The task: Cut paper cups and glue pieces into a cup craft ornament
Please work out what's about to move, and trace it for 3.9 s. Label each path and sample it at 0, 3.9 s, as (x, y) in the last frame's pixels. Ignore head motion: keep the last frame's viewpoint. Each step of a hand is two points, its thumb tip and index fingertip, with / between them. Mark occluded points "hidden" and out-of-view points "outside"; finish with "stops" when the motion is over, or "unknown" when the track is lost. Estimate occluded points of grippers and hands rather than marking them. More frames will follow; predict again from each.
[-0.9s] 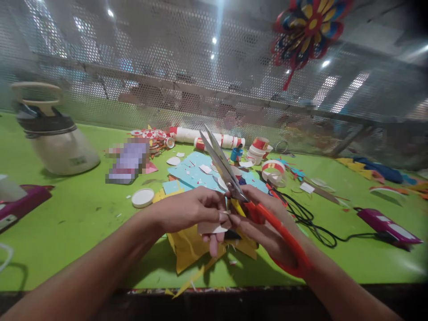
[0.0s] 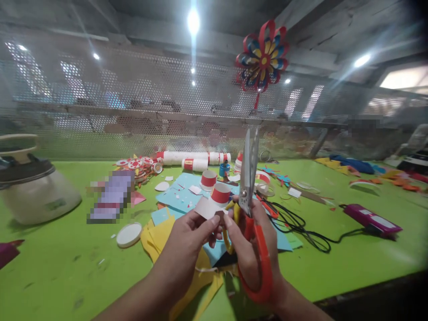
white paper cup cutout: (210, 210) (199, 205)
left hand: (221, 216)/(222, 221) (212, 214)/(217, 214)

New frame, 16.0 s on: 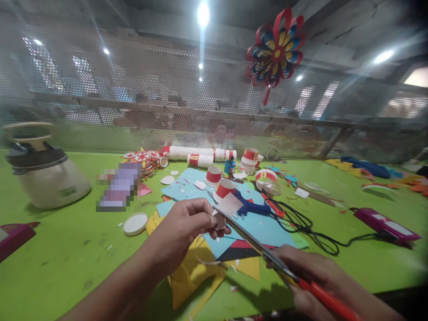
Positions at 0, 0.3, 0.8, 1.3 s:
red-handled scissors: (277, 263) (284, 257) (247, 215) (250, 206)
white paper cup cutout: (219, 217) (220, 223) (230, 238) (229, 229)
left hand: (220, 221)/(217, 228) (223, 223)/(220, 229) (236, 248)/(232, 252) (231, 230)/(233, 234)
right hand: (284, 301)/(276, 288) (285, 283)/(273, 272) (238, 236)/(234, 223) (236, 222)/(235, 208)

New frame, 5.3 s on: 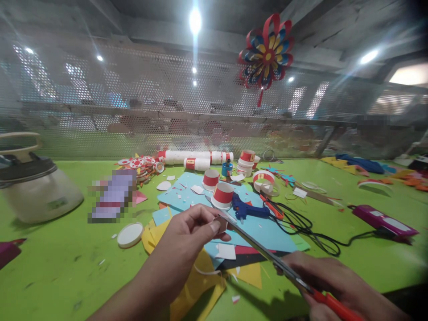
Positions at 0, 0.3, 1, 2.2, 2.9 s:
red-handled scissors: hidden hidden (236, 239) (240, 255) (240, 255)
white paper cup cutout: (220, 224) (219, 223) (205, 207) (209, 207) (215, 214)
small paper cup cutout: hidden hidden hidden (214, 226) (223, 213)
left hand: (223, 220)/(217, 234) (223, 219)/(217, 232) (211, 207)/(202, 209) (211, 205)/(212, 209) (220, 213)/(223, 217)

